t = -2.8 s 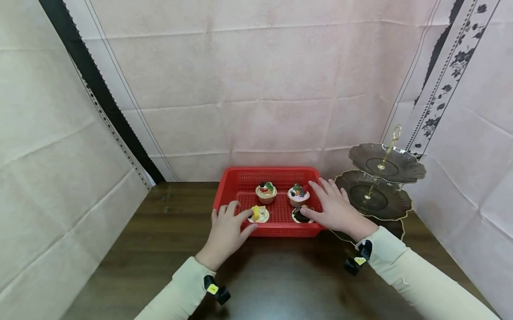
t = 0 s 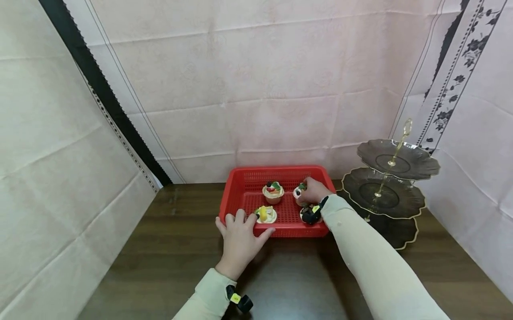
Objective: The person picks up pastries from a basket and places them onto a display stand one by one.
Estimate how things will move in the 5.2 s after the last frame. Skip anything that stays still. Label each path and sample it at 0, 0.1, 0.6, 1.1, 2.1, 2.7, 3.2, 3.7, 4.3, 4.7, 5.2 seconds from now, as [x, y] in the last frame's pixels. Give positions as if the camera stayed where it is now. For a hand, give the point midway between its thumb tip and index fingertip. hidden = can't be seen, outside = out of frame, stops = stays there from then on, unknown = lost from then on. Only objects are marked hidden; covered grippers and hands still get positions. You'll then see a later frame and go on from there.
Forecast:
pink-frosted fruit cupcake with red heart: [301, 193] [301, 192] [301, 194] [302, 189] [316, 187] [359, 179] [399, 171] [428, 162] [428, 149] [421, 148] [416, 149]
right hand: [299, 193] [299, 194] [300, 199] [298, 186] [311, 187] [351, 178] [392, 164] [426, 150] [430, 137] [421, 137] [415, 139]

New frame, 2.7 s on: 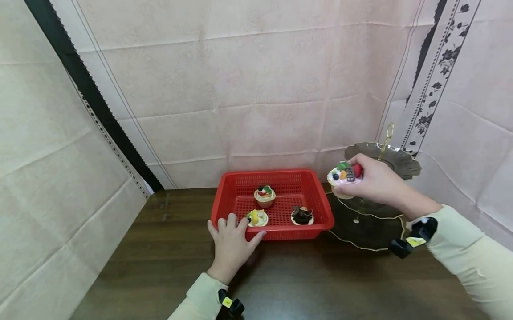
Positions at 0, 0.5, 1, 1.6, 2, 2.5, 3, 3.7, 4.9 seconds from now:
pink-frosted fruit cupcake with red heart: [345, 179] [381, 171] [408, 162] [408, 150] [402, 150] [397, 150] stops
right hand: [338, 179] [376, 165] [406, 151] [410, 139] [403, 139] [397, 141] [395, 142] [408, 144] [367, 169]

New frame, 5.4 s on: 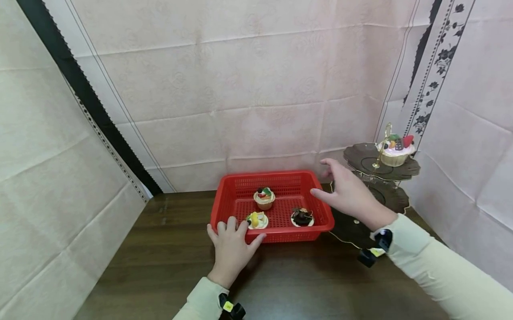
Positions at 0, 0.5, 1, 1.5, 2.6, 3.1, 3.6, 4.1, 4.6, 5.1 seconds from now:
cream cupcake with red fruit and green leaf: [264, 198] [264, 198] [264, 198] [264, 198] [264, 197] [266, 197] [274, 186] [288, 175] [312, 162] [343, 154]
right hand: [315, 177] [285, 172] [271, 178] [266, 189] [263, 199] [265, 199] [273, 187] [286, 174] [312, 162] [344, 156]

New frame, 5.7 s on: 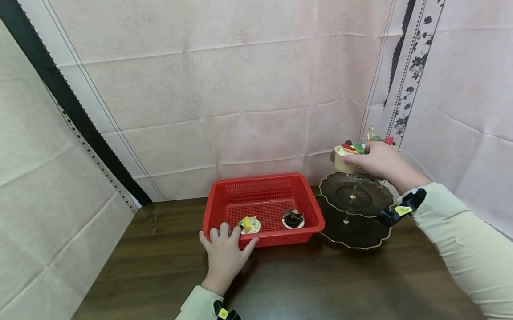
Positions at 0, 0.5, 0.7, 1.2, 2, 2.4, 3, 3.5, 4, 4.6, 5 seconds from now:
right hand: [350, 159] [356, 160] [358, 159] [357, 162] [357, 161] [358, 165] [357, 167] [334, 185] [299, 193] [284, 208] [282, 217]

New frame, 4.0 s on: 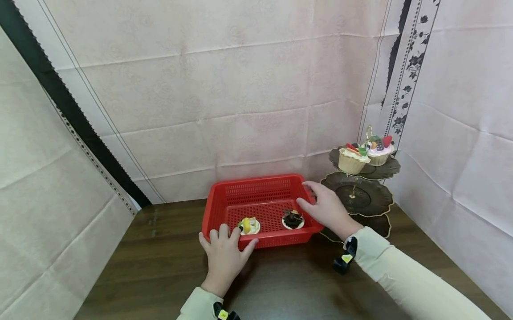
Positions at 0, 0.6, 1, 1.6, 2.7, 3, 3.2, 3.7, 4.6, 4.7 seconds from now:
chocolate-topped cupcake: [293, 220] [293, 220] [289, 218] [288, 215] [297, 206] [309, 206] [317, 207] [343, 205] [378, 199] [379, 198]
right hand: [298, 193] [283, 208] [282, 218] [283, 215] [294, 203] [304, 202] [312, 202] [336, 199] [372, 192] [374, 191]

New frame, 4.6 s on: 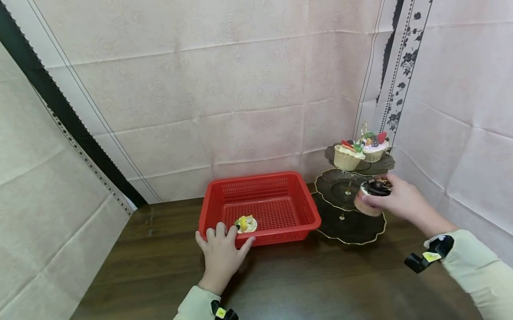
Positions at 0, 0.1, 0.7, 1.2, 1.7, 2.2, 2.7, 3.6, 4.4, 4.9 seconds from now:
chocolate-topped cupcake: [373, 196] [374, 195] [369, 191] [367, 188] [364, 186] [363, 185] [360, 184] stops
right hand: [368, 189] [369, 188] [364, 185] [361, 179] [359, 174] [359, 179] [354, 167] [351, 168] [371, 173] [383, 190]

